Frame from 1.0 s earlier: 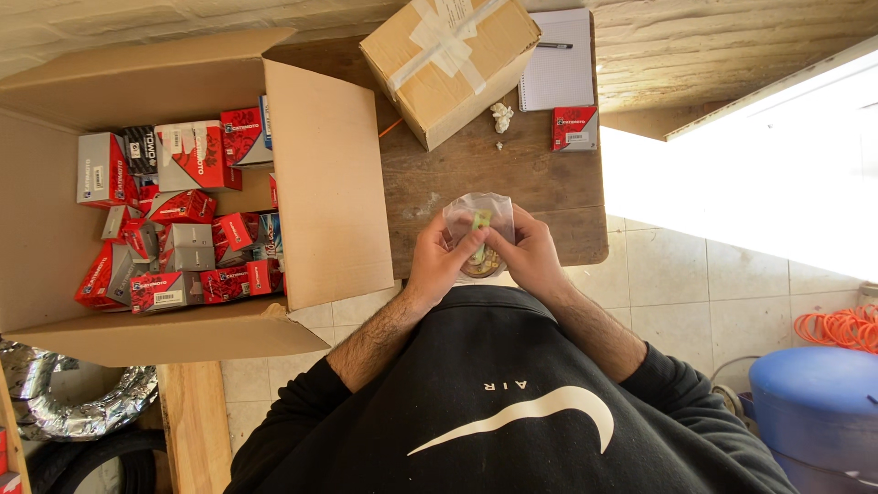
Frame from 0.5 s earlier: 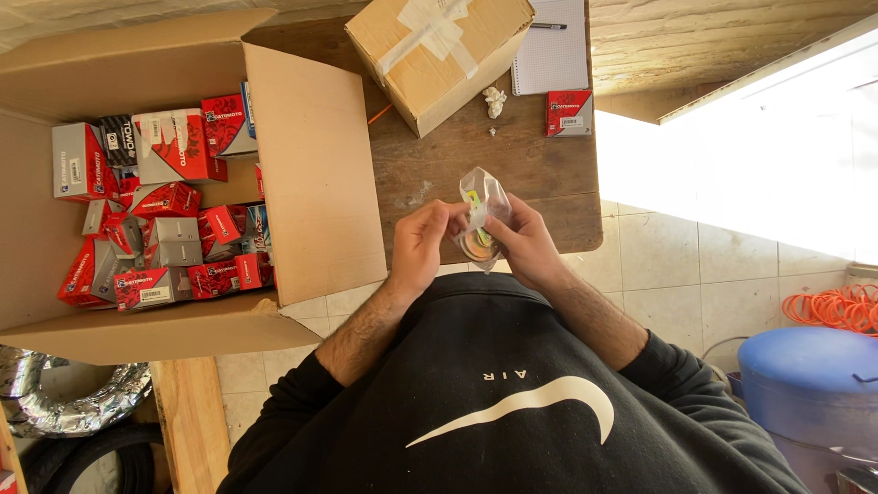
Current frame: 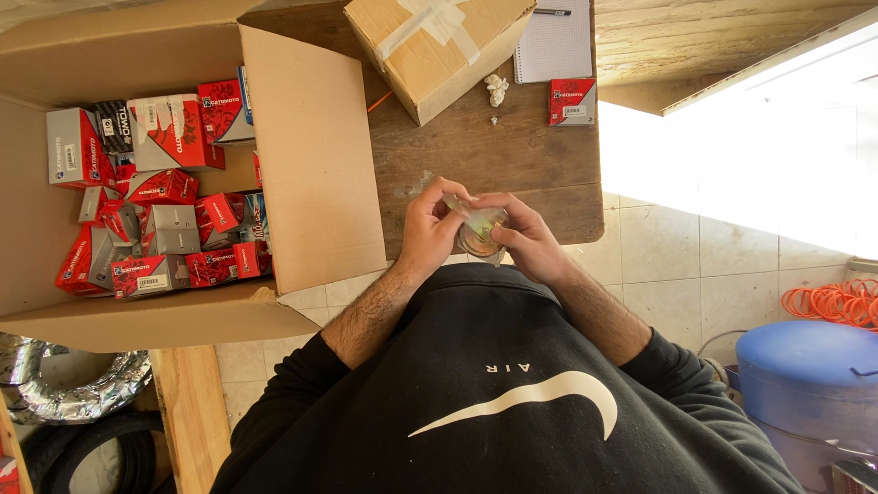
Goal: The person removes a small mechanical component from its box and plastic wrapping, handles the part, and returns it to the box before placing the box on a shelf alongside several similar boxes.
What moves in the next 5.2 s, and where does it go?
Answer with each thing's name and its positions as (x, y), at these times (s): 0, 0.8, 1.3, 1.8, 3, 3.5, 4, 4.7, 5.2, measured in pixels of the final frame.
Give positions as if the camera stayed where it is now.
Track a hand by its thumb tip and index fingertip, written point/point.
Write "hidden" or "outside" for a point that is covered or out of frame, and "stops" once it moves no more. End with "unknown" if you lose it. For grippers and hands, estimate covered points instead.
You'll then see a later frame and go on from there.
small round metal part in clear plastic bag: (480, 231) (502, 209) (533, 217) (531, 225) (489, 234) (479, 252) (488, 259) (467, 238) (458, 217)
small black TOWO box: hidden hidden (491, 216) (494, 217) (450, 263) (472, 263) (479, 262) (462, 253) (449, 250)
left hand: (466, 203)/(466, 196) (502, 199)/(500, 187) (483, 232)/(470, 215) (496, 235)/(487, 228) (461, 291)/(448, 227) (482, 292)/(462, 228) (490, 290)/(468, 229) (464, 264)/(448, 203) (431, 255)/(412, 245)
right hand: (491, 229)/(480, 202) (486, 207)/(483, 189) (537, 185)/(511, 193) (497, 248)/(521, 227) (519, 183)/(481, 220) (483, 218)/(481, 203) (475, 234)/(468, 228) (487, 264)/(494, 188) (456, 255)/(493, 213)

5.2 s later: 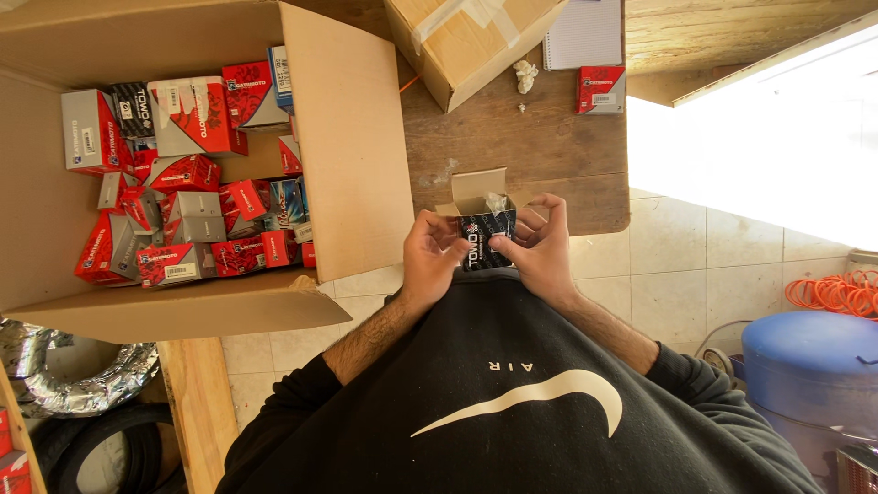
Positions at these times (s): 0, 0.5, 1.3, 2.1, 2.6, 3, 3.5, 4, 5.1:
small round metal part in clear plastic bag: (495, 204) (475, 222) hidden hidden hidden hidden hidden hidden hidden
small black TOWO box: (486, 237) (467, 249) (548, 276) (460, 391) (358, 483) outside outside outside outside
left hand: (469, 242)/(447, 232) (468, 250)/(465, 214) (532, 260)/(522, 242) (438, 388)/(433, 381) (365, 493)/(323, 473) outside outside outside outside
right hand: (492, 243)/(529, 201) (468, 262)/(495, 195) (545, 233)/(552, 244) (446, 365)/(439, 362) (354, 473)/(328, 454) outside outside outside outside

